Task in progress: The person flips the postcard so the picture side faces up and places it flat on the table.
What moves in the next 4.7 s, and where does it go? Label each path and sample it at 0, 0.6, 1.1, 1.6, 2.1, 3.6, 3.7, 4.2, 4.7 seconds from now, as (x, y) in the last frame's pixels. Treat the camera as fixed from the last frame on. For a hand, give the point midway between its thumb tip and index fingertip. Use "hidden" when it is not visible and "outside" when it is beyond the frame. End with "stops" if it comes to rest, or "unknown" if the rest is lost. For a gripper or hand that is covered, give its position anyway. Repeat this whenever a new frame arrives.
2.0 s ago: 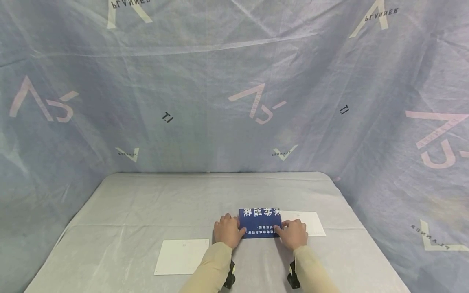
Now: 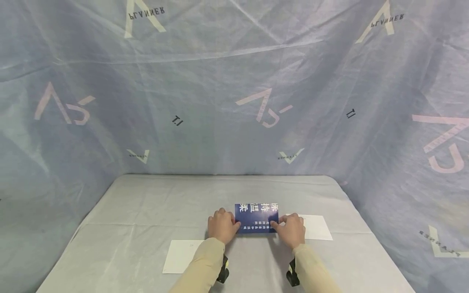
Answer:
blue postcard with white back: (256, 218) (251, 216) (247, 215) (244, 215) stops
left hand: (237, 226) (229, 224) (225, 222) (224, 223) (223, 222) stops
right hand: (276, 226) (271, 222) (267, 220) (266, 217) (269, 215) (265, 218) (265, 218) (262, 221) (261, 219)

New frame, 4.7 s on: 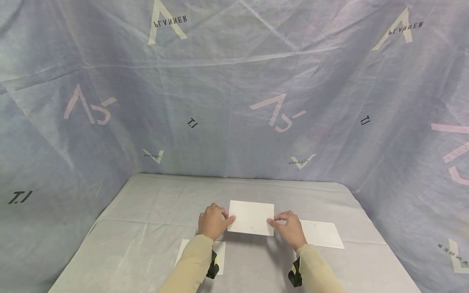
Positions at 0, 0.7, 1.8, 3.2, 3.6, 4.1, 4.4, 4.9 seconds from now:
blue postcard with white back: (251, 217) (248, 216) (237, 212) (213, 212) (206, 213) (199, 215) (197, 216) (194, 218)
left hand: (231, 221) (228, 220) (217, 216) (194, 215) (186, 216) (177, 219) (175, 221) (172, 224)
right hand: (271, 222) (268, 219) (257, 215) (231, 217) (224, 218) (218, 221) (216, 222) (213, 222)

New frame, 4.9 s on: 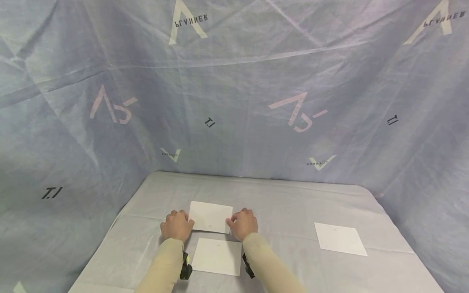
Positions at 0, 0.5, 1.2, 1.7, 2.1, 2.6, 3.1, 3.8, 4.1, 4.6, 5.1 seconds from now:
left hand: (189, 222) (187, 225) (186, 227) (187, 227) (187, 227) (189, 221) (203, 213) (219, 210) (224, 210) (232, 212) (238, 213)
right hand: (229, 222) (227, 225) (227, 233) (227, 233) (227, 232) (230, 228) (237, 224) (245, 218) (250, 217) (260, 217) (267, 217)

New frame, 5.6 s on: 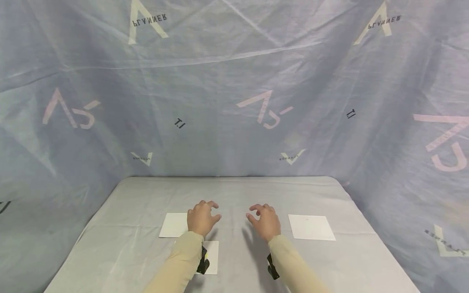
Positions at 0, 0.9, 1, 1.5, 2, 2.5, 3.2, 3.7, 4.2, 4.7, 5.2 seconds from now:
left hand: (219, 213) (234, 215) (236, 216) (245, 218) (253, 220) (261, 223) (274, 228) (285, 232) (291, 236) stops
right hand: (249, 214) (269, 215) (271, 216) (285, 217) (297, 219) (307, 223) (321, 230) (329, 233) (333, 233) (331, 235) (330, 237)

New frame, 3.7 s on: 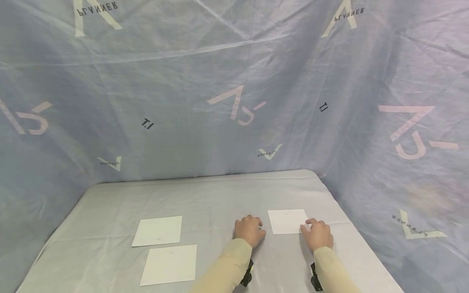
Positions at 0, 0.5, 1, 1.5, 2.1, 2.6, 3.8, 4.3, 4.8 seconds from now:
red postcard with white back: (289, 221) (289, 221) (288, 222) (288, 223) (288, 223) (290, 222) (281, 221) (274, 217) (264, 213)
left hand: (263, 230) (270, 233) (271, 234) (270, 234) (268, 234) (269, 236) (263, 228) (255, 225) (244, 221)
right hand: (306, 226) (311, 226) (308, 228) (308, 230) (309, 231) (308, 230) (302, 228) (294, 223) (284, 219)

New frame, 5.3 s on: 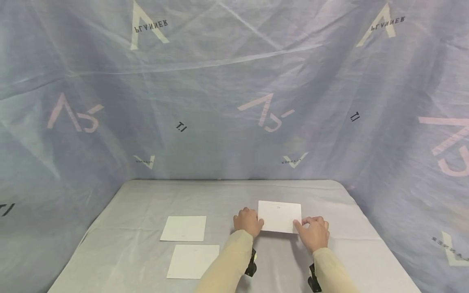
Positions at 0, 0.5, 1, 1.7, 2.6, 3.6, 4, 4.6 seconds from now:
red postcard with white back: (279, 216) (273, 216) (267, 215) (262, 215) (257, 213) (255, 217) (254, 223) (252, 223)
left hand: (259, 224) (253, 224) (247, 222) (241, 224) (237, 221) (234, 218) stops
right hand: (299, 225) (293, 223) (287, 222) (283, 220) (282, 218) (277, 218) (278, 218) (272, 220)

